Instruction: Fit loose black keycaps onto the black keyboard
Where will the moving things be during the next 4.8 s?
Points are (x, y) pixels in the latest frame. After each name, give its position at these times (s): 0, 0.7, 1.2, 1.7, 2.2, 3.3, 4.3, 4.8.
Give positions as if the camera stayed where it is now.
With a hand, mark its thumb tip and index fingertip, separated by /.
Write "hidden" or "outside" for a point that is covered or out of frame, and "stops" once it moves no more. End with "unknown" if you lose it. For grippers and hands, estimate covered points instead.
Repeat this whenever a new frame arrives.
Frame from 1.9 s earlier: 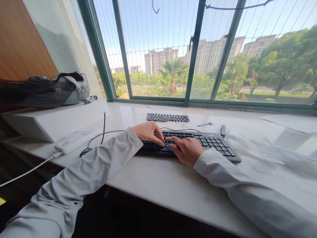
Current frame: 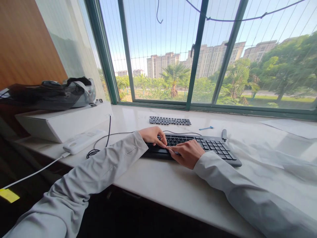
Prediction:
black keycap: hidden hidden hidden (180, 131) (177, 131) (170, 141) (162, 147) (161, 148)
left hand: (168, 147)/(166, 144) (166, 124)/(165, 123) (172, 124)/(170, 125) (178, 135)/(175, 136) (176, 135)/(177, 134) (167, 143)/(171, 141) (161, 148)/(162, 145) (160, 148)/(162, 145)
right hand: (171, 150)/(168, 149) (179, 141)/(175, 141) (180, 141)/(182, 144) (181, 134)/(180, 134) (178, 133)/(177, 137) (171, 144)/(170, 143) (170, 149)/(165, 145) (168, 153)/(160, 148)

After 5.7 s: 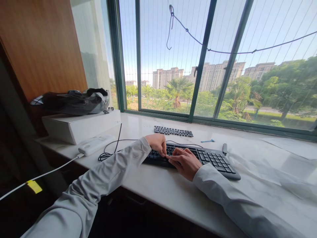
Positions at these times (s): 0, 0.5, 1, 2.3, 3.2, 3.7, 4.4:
black keycap: hidden hidden hidden hidden (181, 144) (179, 144) (162, 154)
left hand: (164, 156)/(167, 154) (164, 155)/(167, 153) (161, 138)/(162, 137) (171, 135)/(171, 135) (179, 147)/(180, 145) (178, 147)/(181, 141) (162, 155)/(163, 153)
right hand: (170, 161)/(165, 158) (171, 159)/(165, 157) (170, 159)/(167, 155) (179, 152)/(180, 156) (181, 147)/(180, 150) (180, 148)/(178, 146) (173, 156)/(171, 151)

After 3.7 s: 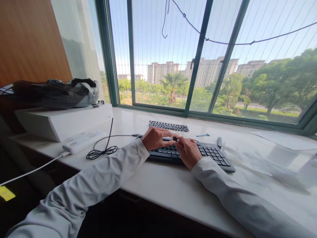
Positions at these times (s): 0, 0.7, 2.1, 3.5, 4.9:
black keycap: (175, 139) (157, 150) (158, 150) (157, 152) hidden
left hand: (174, 141)/(178, 135) (157, 151)/(159, 148) (157, 151)/(159, 149) (156, 151)/(160, 151) (162, 129)/(162, 128)
right hand: (176, 143)/(174, 141) (169, 151)/(166, 146) (168, 153)/(165, 151) (163, 157)/(160, 154) (168, 149)/(166, 147)

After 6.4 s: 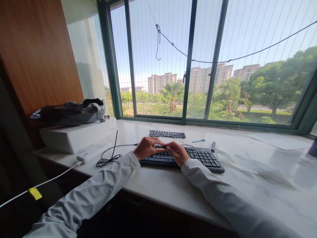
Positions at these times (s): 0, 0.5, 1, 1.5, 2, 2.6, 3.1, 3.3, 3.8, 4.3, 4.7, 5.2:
black keycap: (164, 147) (153, 150) (151, 155) (151, 156) (152, 156) (151, 157) hidden hidden hidden hidden hidden hidden
left hand: (165, 150)/(166, 145) (154, 151)/(154, 149) (151, 156)/(151, 154) (151, 157)/(152, 155) (152, 157)/(152, 155) (152, 158)/(152, 156) (150, 142)/(149, 141) (154, 137)/(153, 137) (159, 137)/(158, 137) (164, 140)/(162, 141) (160, 154)/(158, 155) (159, 156)/(160, 152)
right hand: (166, 148)/(166, 147) (164, 154)/(161, 150) (162, 157)/(158, 154) (163, 157)/(159, 155) (162, 157)/(159, 156) (156, 163)/(151, 157) (155, 162)/(152, 156) (155, 162)/(153, 155) (161, 156)/(160, 152) (169, 146)/(169, 145) (162, 152)/(161, 152) (161, 151)/(160, 152)

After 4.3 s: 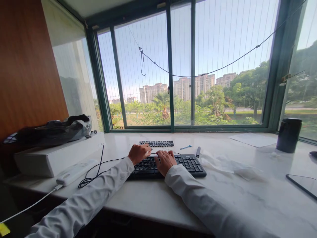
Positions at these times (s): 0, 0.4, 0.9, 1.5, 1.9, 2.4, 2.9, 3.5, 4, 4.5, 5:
black keycap: hidden (147, 166) (147, 163) (145, 163) (146, 163) (145, 162) (146, 166) (144, 162) (134, 157) (133, 166) (134, 168)
left hand: (150, 151)/(149, 152) (146, 166)/(145, 167) (144, 168)/(146, 163) (145, 167)/(146, 159) (144, 166)/(145, 159) (143, 165)/(146, 160) (143, 168)/(147, 162) (143, 164)/(144, 160) (133, 158)/(136, 157) (131, 167)/(136, 165) (133, 169)/(136, 167)
right hand: (155, 157)/(156, 155) (148, 164)/(148, 163) (147, 162)/(146, 164) (147, 165)/(147, 162) (147, 164)/(147, 163) (146, 165)/(146, 162) (148, 167)/(146, 164) (155, 162)/(154, 163) (154, 161)/(154, 163) (154, 163)/(154, 164) (141, 160)/(144, 163)

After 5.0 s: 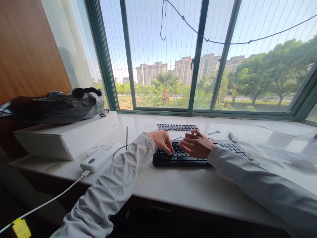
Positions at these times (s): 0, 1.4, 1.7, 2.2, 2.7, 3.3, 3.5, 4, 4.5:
left hand: (172, 155)/(173, 152) (174, 156)/(173, 152) (174, 156)/(173, 152) (172, 156)/(170, 152) (172, 157)/(167, 151) (172, 157)/(167, 151) (173, 157)/(167, 152) (164, 138)/(155, 140) (161, 137)/(154, 142)
right hand: (182, 146)/(182, 148) (181, 153)/(180, 155) (181, 153)/(179, 155) (179, 157)/(173, 154) (177, 158)/(174, 156) (175, 159)/(179, 161) (175, 159)/(178, 162) (184, 145)/(185, 147) (177, 165)/(176, 141)

